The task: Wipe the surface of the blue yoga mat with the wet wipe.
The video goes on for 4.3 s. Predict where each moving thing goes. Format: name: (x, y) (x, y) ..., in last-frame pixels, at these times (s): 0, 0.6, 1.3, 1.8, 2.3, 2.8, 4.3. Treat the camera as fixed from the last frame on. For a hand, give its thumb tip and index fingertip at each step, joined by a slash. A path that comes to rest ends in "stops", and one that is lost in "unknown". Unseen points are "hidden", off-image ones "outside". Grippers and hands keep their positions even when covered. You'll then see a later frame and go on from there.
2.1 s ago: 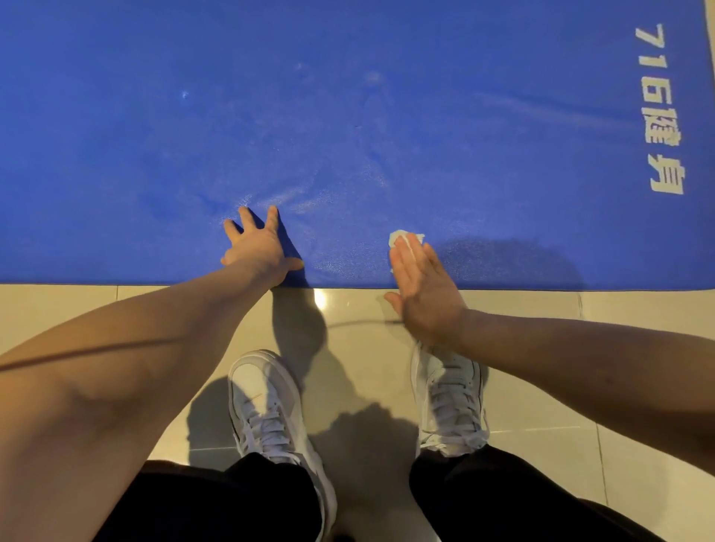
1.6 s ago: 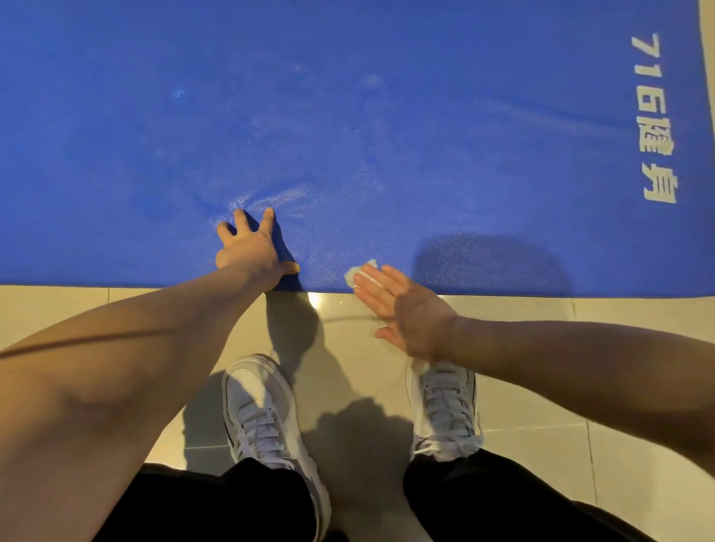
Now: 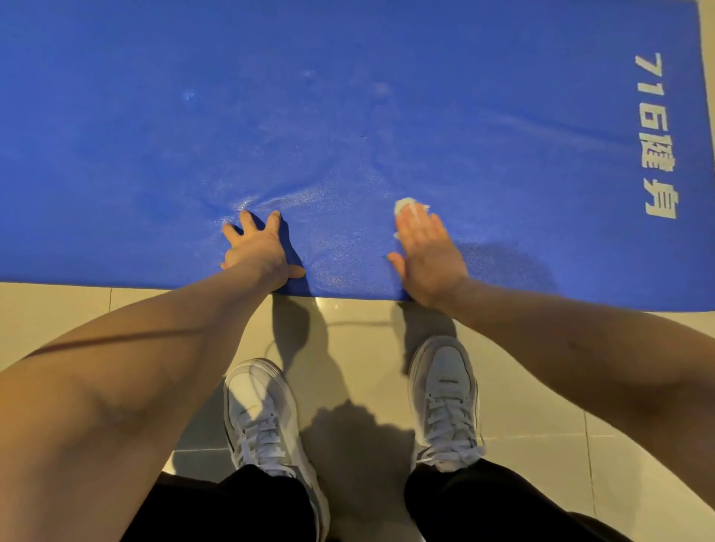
white wet wipe: (409, 210) (369, 214) (364, 191) (319, 195) (359, 163) (399, 140) (344, 217)
left hand: (304, 274)/(277, 218) (307, 265)/(276, 221) (303, 248)/(273, 193) (308, 251)/(275, 200) (305, 251)/(274, 201) (305, 250)/(274, 198) (323, 222)/(314, 227)
right hand: (391, 256)/(404, 215) (355, 261)/(363, 219) (352, 233)/(366, 192) (308, 242)/(311, 201) (325, 205)/(346, 168) (370, 171)/(395, 138) (372, 198)/(372, 202)

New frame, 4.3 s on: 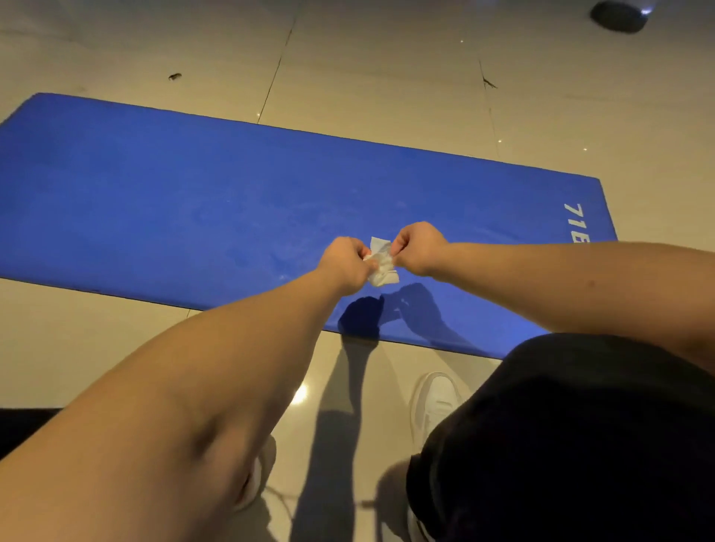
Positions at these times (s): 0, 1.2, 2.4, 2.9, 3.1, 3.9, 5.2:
white wet wipe: (382, 263) (397, 233) (401, 222) (379, 222) (405, 214) (409, 203) (401, 187)
left hand: (369, 264)/(364, 266) (333, 263)/(326, 236) (333, 265)/(327, 231) (334, 264)/(327, 230) (338, 257)/(324, 233) (339, 252)/(332, 208) (345, 238)/(338, 196)
right hand: (400, 254)/(399, 257) (404, 232)/(403, 240) (403, 232)/(403, 226) (388, 230)/(384, 224) (412, 226)/(412, 219) (411, 208)/(407, 208) (380, 209)/(395, 198)

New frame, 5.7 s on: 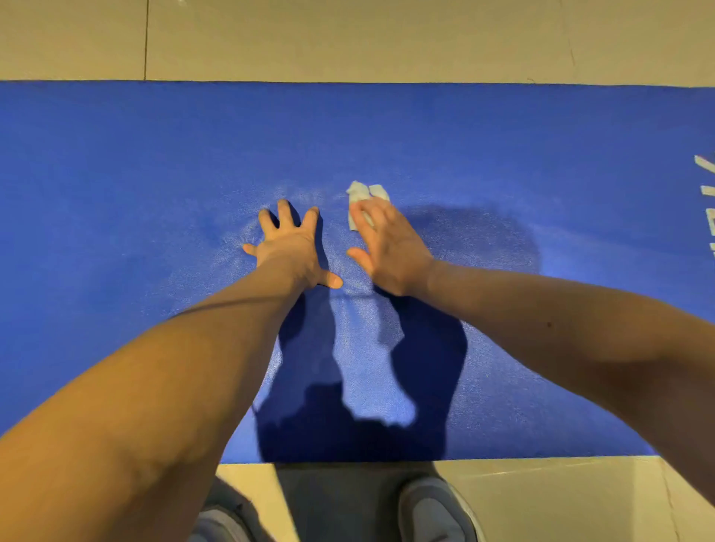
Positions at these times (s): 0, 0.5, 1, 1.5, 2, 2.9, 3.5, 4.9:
white wet wipe: (366, 201) (385, 191) (414, 151) (413, 132) (353, 137) (404, 85) (381, 77) (390, 150)
left hand: (342, 290)/(316, 213) (342, 290)/(315, 212) (342, 289)/(315, 210) (318, 254)/(287, 192) (319, 255)/(282, 188) (320, 257)/(283, 195) (322, 258)/(284, 195) (314, 253)/(272, 205)
right hand: (349, 251)/(357, 211) (352, 245)/(366, 201) (381, 183)/(409, 154) (389, 168)/(405, 139) (335, 183)/(347, 145) (369, 113)/(398, 87) (358, 107)/(381, 80) (358, 201)/(380, 156)

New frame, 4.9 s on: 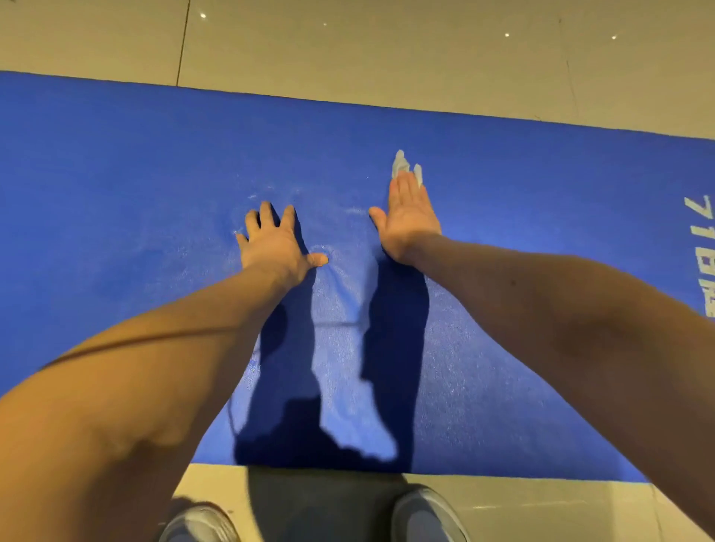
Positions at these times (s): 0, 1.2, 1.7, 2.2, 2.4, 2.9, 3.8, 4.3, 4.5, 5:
white wet wipe: (404, 169) (349, 401) (368, 421) (315, 433) (361, 420) (255, 428) (237, 450) (324, 432) (262, 426) (374, 360)
left hand: (325, 260)/(288, 211) (278, 437)/(243, 375) (280, 432)/(243, 371) (236, 445)/(204, 398) (238, 450)/(201, 405) (224, 446)/(196, 394) (222, 443)/(195, 387) (226, 444)/(195, 386) (222, 431)/(193, 391) (225, 426)/(188, 368)
right hand: (371, 214)/(394, 174) (350, 476)/(348, 422) (342, 505)/(360, 431) (327, 502)/(323, 440) (348, 493)/(357, 429) (254, 505)/(255, 439) (270, 513)/(249, 459) (346, 497)/(335, 443) (269, 504)/(263, 442) (320, 417)/(357, 365)

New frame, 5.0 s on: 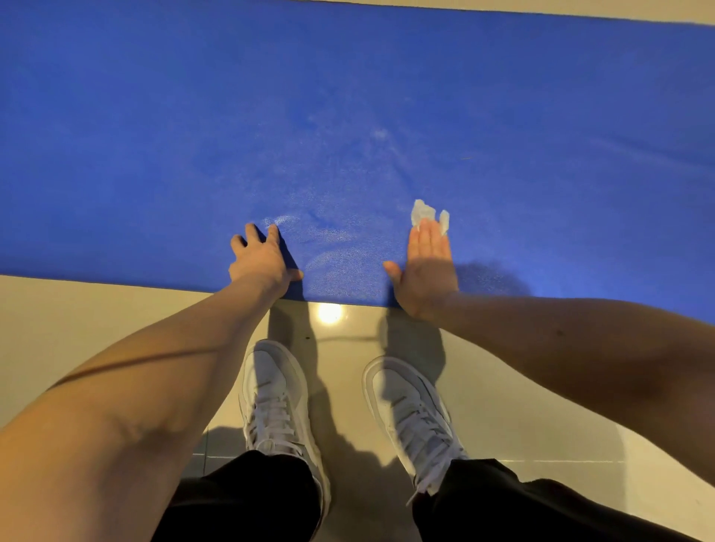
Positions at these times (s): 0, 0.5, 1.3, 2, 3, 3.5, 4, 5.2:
white wet wipe: (428, 217) (383, 209) (404, 200) (384, 206) (415, 179) (405, 176) (328, 187) (424, 140)
left hand: (302, 274)/(272, 228) (303, 276)/(272, 235) (300, 274)/(288, 208) (302, 277)/(289, 209) (300, 275)/(289, 210) (307, 235)/(288, 192) (304, 233)/(294, 180) (305, 234)/(295, 186)
right hand: (382, 264)/(412, 227) (370, 259)/(380, 225) (422, 208)/(415, 205) (396, 207)/(394, 210) (406, 193)/(404, 190) (418, 202)/(406, 197) (341, 201)/(337, 190) (415, 160)/(405, 154)

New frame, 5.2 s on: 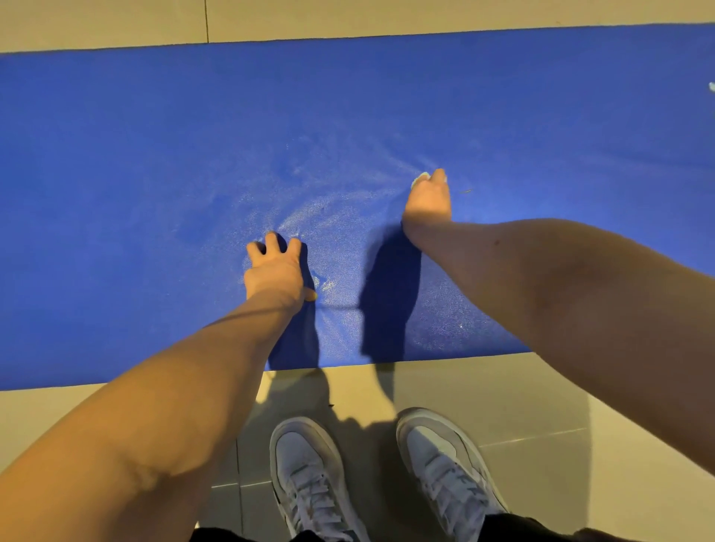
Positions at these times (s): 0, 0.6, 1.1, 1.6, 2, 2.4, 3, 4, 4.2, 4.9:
white wet wipe: (421, 180) (381, 180) (345, 180) (363, 159) (359, 183) (379, 246) (392, 258) (386, 175) (405, 154) (396, 130)
left hand: (313, 297)/(293, 246) (313, 297)/(293, 246) (312, 297)/(293, 246) (312, 297)/(293, 247) (312, 300)/(293, 244) (347, 266)/(323, 250) (371, 258)/(342, 280) (330, 200)/(324, 205) (309, 198)/(291, 179) (314, 211)/(278, 163)

